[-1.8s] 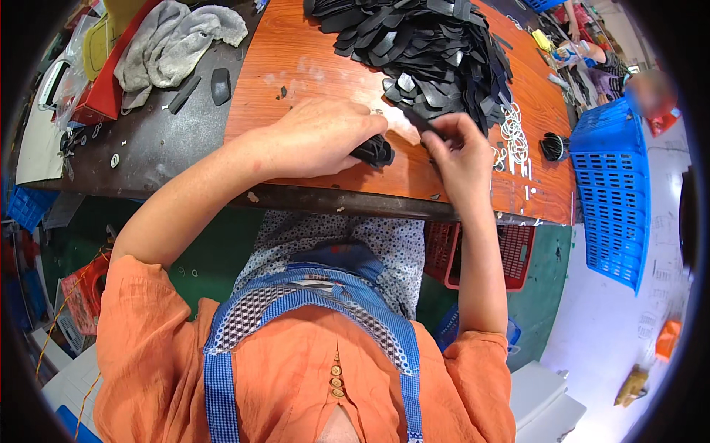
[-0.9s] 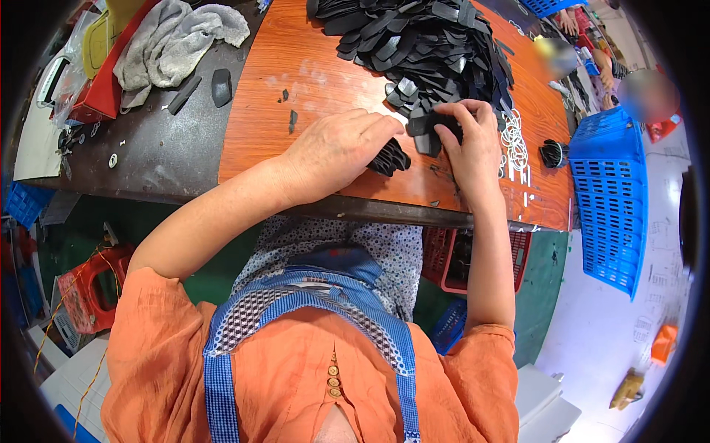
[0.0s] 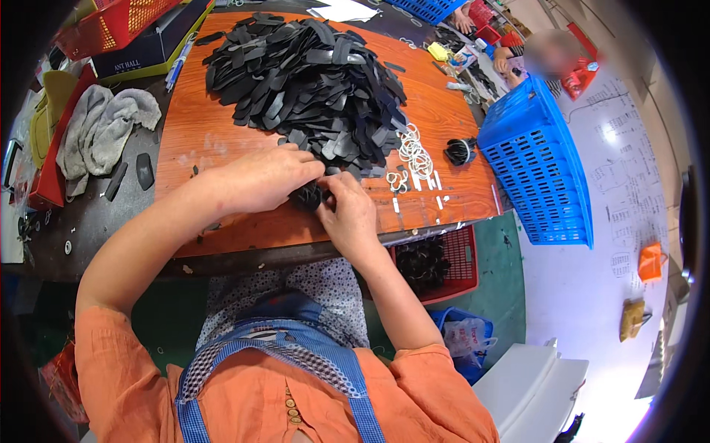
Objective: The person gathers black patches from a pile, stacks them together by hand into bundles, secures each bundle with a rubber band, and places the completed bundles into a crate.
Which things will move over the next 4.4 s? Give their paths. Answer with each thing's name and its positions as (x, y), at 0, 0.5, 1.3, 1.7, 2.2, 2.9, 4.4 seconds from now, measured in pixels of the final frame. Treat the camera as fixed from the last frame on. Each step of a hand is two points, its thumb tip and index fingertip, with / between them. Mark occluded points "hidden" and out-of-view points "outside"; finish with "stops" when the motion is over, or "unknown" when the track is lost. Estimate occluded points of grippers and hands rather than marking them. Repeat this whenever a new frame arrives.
bundle of black patches: (309, 195) (294, 205) (295, 165) (279, 184) (300, 173) (274, 183) (305, 212)
left hand: (285, 192)/(308, 179) (270, 211)/(291, 191) (297, 186)/(291, 154) (275, 196)/(279, 164) (289, 175)/(299, 147) (274, 201)/(272, 172) (290, 204)/(296, 189)
right hand: (317, 203)/(320, 186) (354, 152)/(350, 141) (309, 164)/(310, 154) (332, 161)/(335, 144) (319, 164)/(321, 150) (347, 196)/(335, 178) (316, 184)/(315, 174)

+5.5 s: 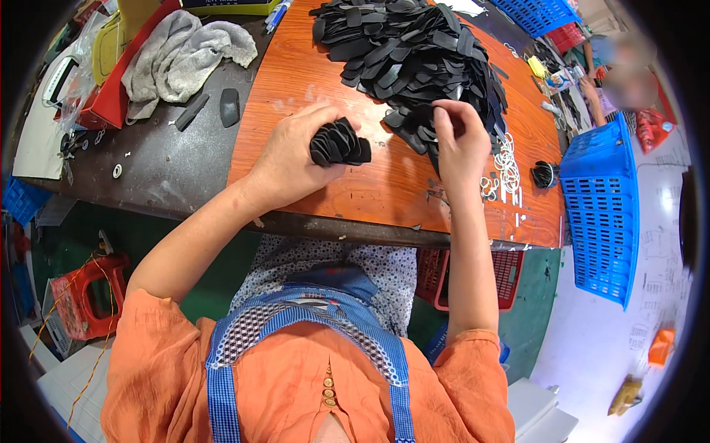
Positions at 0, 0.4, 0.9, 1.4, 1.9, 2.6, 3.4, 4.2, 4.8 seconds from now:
bundle of black patches: (338, 145) (354, 154) (347, 166) (332, 150) (336, 146) (360, 170) (385, 182) (322, 308) (417, 267)
left hand: (336, 171)/(343, 142) (346, 171)/(357, 142) (330, 167)/(347, 146) (315, 170)/(334, 139) (323, 161)/(341, 130) (339, 164)/(359, 143) (378, 173)/(402, 157) (330, 337)/(343, 292) (398, 309)/(426, 259)
right hand: (436, 111)/(437, 108) (403, 132)/(403, 117) (398, 158)/(397, 134) (403, 152)/(401, 136) (424, 144)/(426, 130) (394, 158)/(397, 143) (391, 173)/(400, 159) (309, 335)/(290, 290) (402, 256)/(428, 252)

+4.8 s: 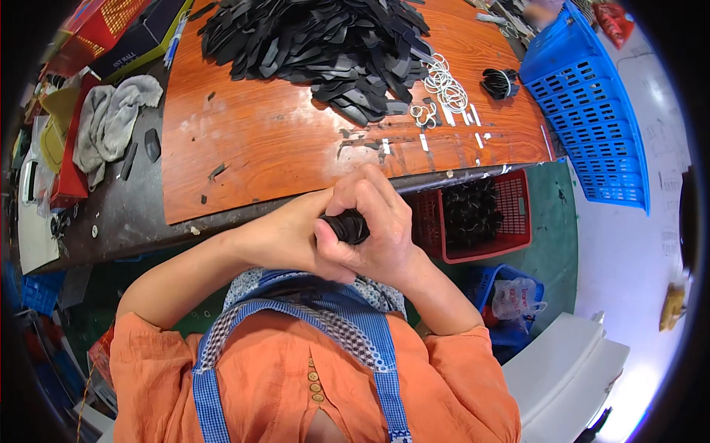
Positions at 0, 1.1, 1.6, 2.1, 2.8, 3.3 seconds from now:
bundle of black patches: (346, 227) (350, 101) (363, 119) (348, 139) (360, 149) (507, 120)
white rubber band: hidden hidden (397, 152) (396, 179) (345, 153) (510, 124)
left hand: (343, 278)/(365, 215) (380, 145)/(376, 117) (376, 173)/(386, 142) (353, 190)/(372, 136) (350, 173)/(349, 138) (382, 227)/(397, 179)
right hand: (321, 221)/(341, 207) (386, 135)/(393, 126) (403, 146)/(401, 133) (412, 153)/(403, 163) (332, 216)/(345, 186) (510, 113)/(515, 113)

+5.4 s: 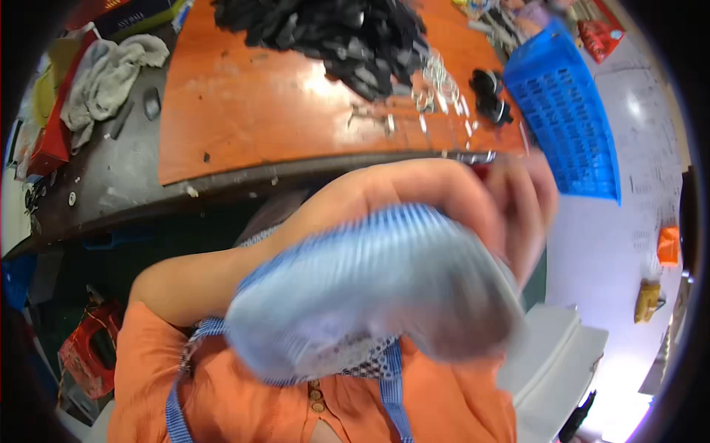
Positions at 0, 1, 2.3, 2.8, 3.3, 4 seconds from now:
bundle of black patches: hidden hidden (281, 109) (334, 116) (320, 112) (322, 119)
left hand: (433, 204)/(446, 192) (353, 269)/(372, 258) (275, 116)/(275, 98) (331, 110)/(331, 95) (311, 125)/(311, 107) (310, 130)/(310, 110)
right hand: (510, 161)/(497, 169) (378, 84)/(383, 78) (381, 112)/(381, 100) (375, 102)/(375, 96) (401, 125)/(407, 114) (366, 107)/(380, 100)

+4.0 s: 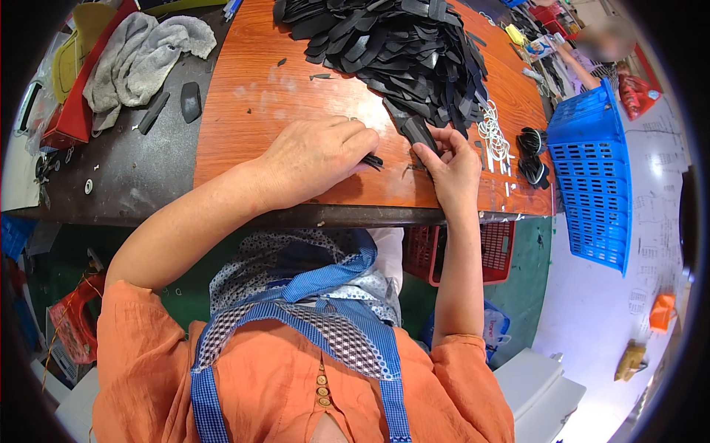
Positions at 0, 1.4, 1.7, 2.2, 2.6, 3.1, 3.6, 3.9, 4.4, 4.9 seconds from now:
bundle of black patches: (372, 162) (381, 147) (363, 164) (400, 167) (359, 160) (362, 165) (364, 151) (371, 167) (360, 134) (356, 173)
left hand: (356, 169)/(361, 150) (364, 148)/(370, 135) (347, 165)/(355, 153) (382, 161)/(390, 150) (344, 157)/(345, 143) (343, 165)/(352, 146) (347, 149)/(359, 135) (347, 162)/(361, 147) (348, 129)/(350, 110) (337, 162)/(351, 145)
right hand: (413, 148)/(427, 141) (428, 112)/(433, 104) (411, 155)/(425, 149) (407, 161)/(410, 144) (408, 118)/(410, 110) (400, 123)/(410, 116) (398, 96)/(400, 81) (415, 113)/(412, 108) (387, 146)/(394, 134) (379, 140)/(391, 125)

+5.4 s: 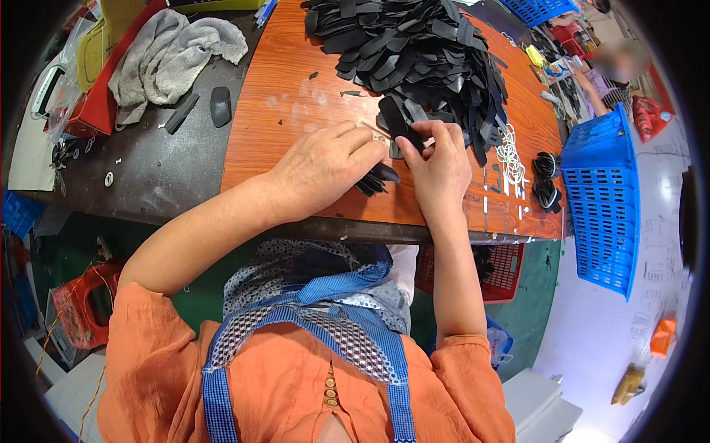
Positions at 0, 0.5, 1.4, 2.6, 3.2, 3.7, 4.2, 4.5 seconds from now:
bundle of black patches: (377, 178) (379, 175) (391, 174) (388, 178) (391, 176) (381, 142) (409, 138) (403, 177)
left hand: (363, 167)/(374, 155) (364, 169)/(374, 155) (364, 166)/(386, 151) (382, 151)/(390, 139) (372, 166)/(383, 152) (372, 152)/(381, 125) (384, 147)/(397, 122) (384, 174)/(399, 160)
right hand: (402, 142)/(417, 133) (400, 152)/(422, 139) (423, 129)/(436, 114) (406, 146)/(409, 140) (418, 129)/(428, 119) (410, 125)/(409, 109) (448, 147)/(448, 135) (435, 160)/(438, 153)

